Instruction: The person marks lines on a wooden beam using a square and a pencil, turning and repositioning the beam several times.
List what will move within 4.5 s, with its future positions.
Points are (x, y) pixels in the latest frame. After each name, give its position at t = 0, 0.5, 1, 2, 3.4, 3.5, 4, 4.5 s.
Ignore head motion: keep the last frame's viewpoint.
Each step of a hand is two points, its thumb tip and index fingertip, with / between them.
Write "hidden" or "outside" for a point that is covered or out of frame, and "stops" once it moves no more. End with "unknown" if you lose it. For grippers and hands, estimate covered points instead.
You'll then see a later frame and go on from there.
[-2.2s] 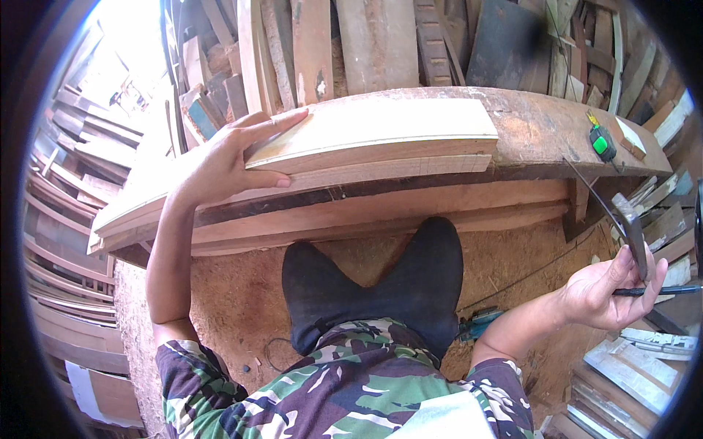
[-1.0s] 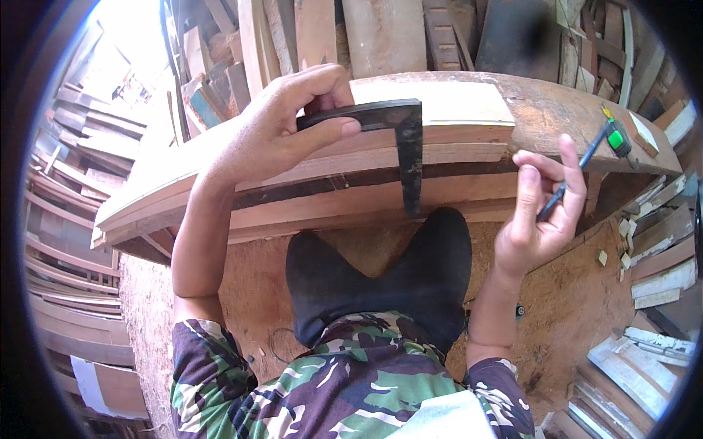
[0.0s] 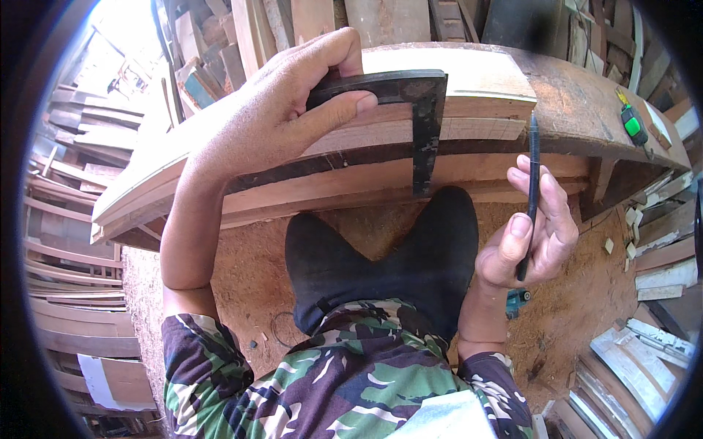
black metal try square: (421, 90) (420, 91) (420, 90) (432, 88) (473, 86) (477, 86) stops
black marking pen: (533, 198) (482, 185) (467, 187) (501, 202) (531, 205) (533, 208) (527, 203) (520, 190)
left hand: (373, 104)/(331, 86) (368, 103)/(330, 88) (365, 105)/(332, 88) (378, 101)/(351, 88) (423, 94)/(386, 76) (431, 95)/(391, 75) (428, 94)/(394, 78) (427, 95)/(394, 83)
right hand: (517, 211)/(549, 176) (473, 198)/(483, 183) (461, 194)/(463, 175) (490, 216)/(502, 197) (523, 214)/(534, 201) (524, 217)/(537, 203) (515, 212)/(530, 198) (503, 198)/(519, 181)

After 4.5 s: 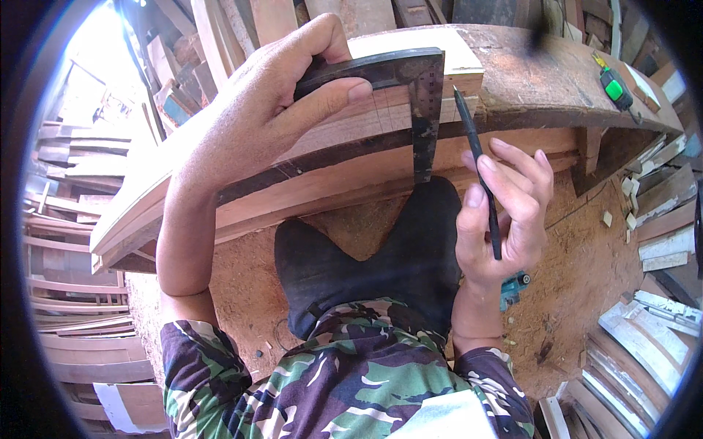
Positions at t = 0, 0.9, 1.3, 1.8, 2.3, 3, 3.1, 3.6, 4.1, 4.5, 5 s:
black metal try square: (420, 69) (426, 68) (440, 67) (438, 67) (441, 69) (433, 69) (435, 92) (341, 237) (214, 244) (55, 248) (106, 289)
black marking pen: (483, 172) (505, 182) (507, 182) (492, 161) (496, 171) (501, 183) (538, 191) (420, 237) (164, 174) (50, 195) (102, 278)
left hand: (364, 88)/(330, 82) (373, 89)/(334, 79) (384, 86)/(345, 75) (383, 85)/(344, 75) (383, 87)/(346, 75) (386, 87)/(344, 72) (391, 112)/(359, 90) (322, 246)/(313, 240) (311, 302)/(295, 286) (69, 305)/(69, 288) (111, 275)/(107, 259)
right hand: (468, 183)/(479, 164) (491, 188)/(498, 174) (496, 188)/(507, 173) (476, 172)/(486, 157) (484, 182)/(491, 163) (492, 187)/(500, 167) (529, 206)/(537, 187) (412, 242)/(410, 235) (152, 273)/(178, 225) (48, 272)/(57, 214) (107, 302)/(106, 296)

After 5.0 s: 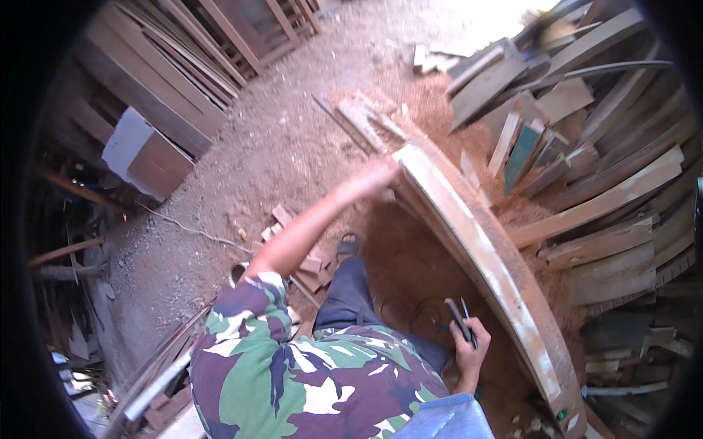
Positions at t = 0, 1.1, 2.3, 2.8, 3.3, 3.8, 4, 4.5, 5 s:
black metal try square: (457, 318) (367, 242) (399, 207) (422, 190) (421, 190) (416, 190) (399, 221) (393, 219) (424, 207)
black marking pen: (469, 322) (381, 239) (405, 233) (409, 235) (407, 247) (408, 252) (413, 254) (418, 243) (450, 242)
left hand: (390, 198)/(400, 177) (386, 177)/(407, 157) (395, 190)/(402, 188) (409, 173)/(416, 169) (409, 177)/(416, 171) (407, 178)/(415, 172) (397, 206)/(407, 207) (394, 219)/(406, 229) (426, 214)/(440, 216)
right hand: (450, 327)/(456, 327) (371, 250)/(373, 239) (391, 218)/(406, 217) (402, 222)/(406, 221) (402, 235)/(404, 233) (403, 241)/(407, 239) (404, 240)/(412, 241) (402, 229)/(416, 231) (442, 230)/(445, 227)

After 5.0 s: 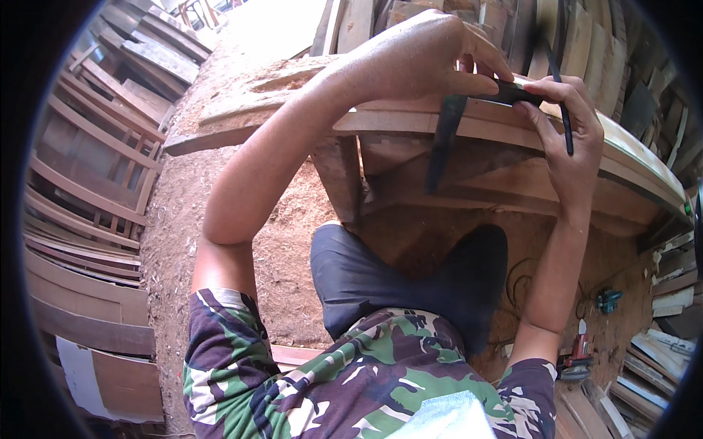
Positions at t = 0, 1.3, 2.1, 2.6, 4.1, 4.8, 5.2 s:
black metal try square: (464, 99) (456, 104) (455, 105) (455, 103) (446, 98) (445, 107) (448, 108)
black marking pen: (561, 99) (562, 95) (596, 160) (447, 166) (476, 206) (476, 206) (469, 205)
left hand: (490, 89)/(506, 77) (484, 90)/(512, 79) (481, 88)/(504, 76) (485, 89)/(511, 77) (477, 74)/(495, 67) (482, 82)/(496, 74) (485, 82)/(492, 72)
right hand: (525, 105)/(529, 87) (530, 100)/(532, 84) (556, 132)/(561, 110) (440, 158)/(441, 148) (462, 201)/(468, 185) (465, 198)/(468, 184) (461, 198)/(460, 183)

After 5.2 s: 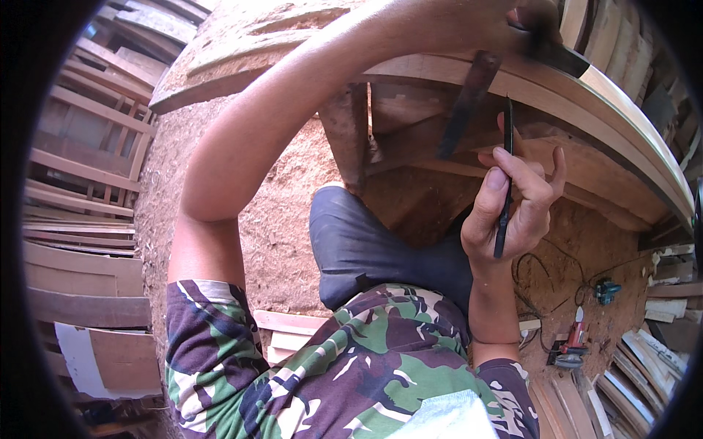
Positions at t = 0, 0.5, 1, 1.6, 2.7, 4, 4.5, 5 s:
black metal try square: (487, 64) (487, 65) (488, 64) (491, 61) (490, 59) (441, 46) (448, 42) (449, 45)
black marking pen: (506, 178) (505, 178) (496, 168) (487, 155) (463, 139) (482, 168) (431, 113) (422, 125)
left hand: (534, 42)/(540, 34) (540, 44)/(550, 38) (531, 39)/(539, 32) (538, 43)/(546, 37) (539, 46)/(546, 37) (496, 27)/(514, 21) (489, 26)/(504, 18) (495, 26)/(510, 21)
right hand: (497, 168)/(500, 150) (493, 163)/(496, 149) (486, 157)/(488, 141) (471, 144)/(476, 130) (447, 129)/(448, 118) (470, 154)/(468, 141) (409, 108)/(409, 88) (406, 117)/(403, 105)

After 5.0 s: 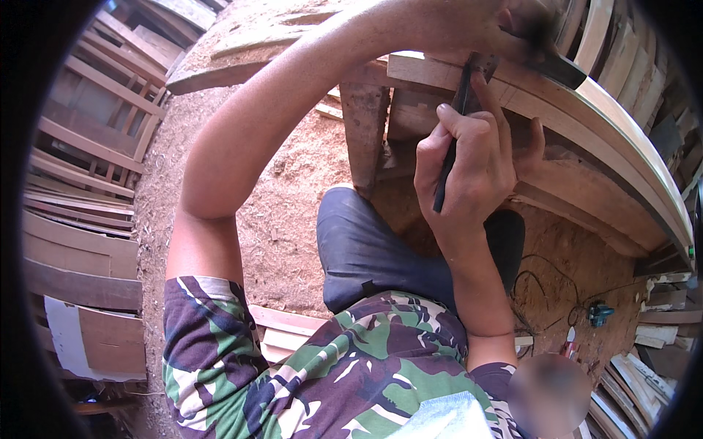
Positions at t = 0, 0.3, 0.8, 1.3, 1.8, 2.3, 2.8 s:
black metal try square: (487, 63) (482, 64) (471, 62) (469, 60) (472, 57) (470, 62) (517, 111)
black marking pen: (453, 137) (450, 145) (465, 171) (462, 162) (445, 124) (438, 141) (507, 212)
left hand: (533, 52)/(546, 48) (532, 52)/(545, 47) (524, 46)/(533, 41) (522, 46)/(537, 40) (519, 44)/(531, 36) (520, 48)/(531, 41) (487, 118)/(534, 118)
right hand: (438, 127)/(437, 115) (438, 135)/(437, 123) (449, 160)/(452, 147) (438, 149)/(444, 135) (428, 116)/(428, 102) (423, 131)/(425, 118) (444, 217)/(495, 185)

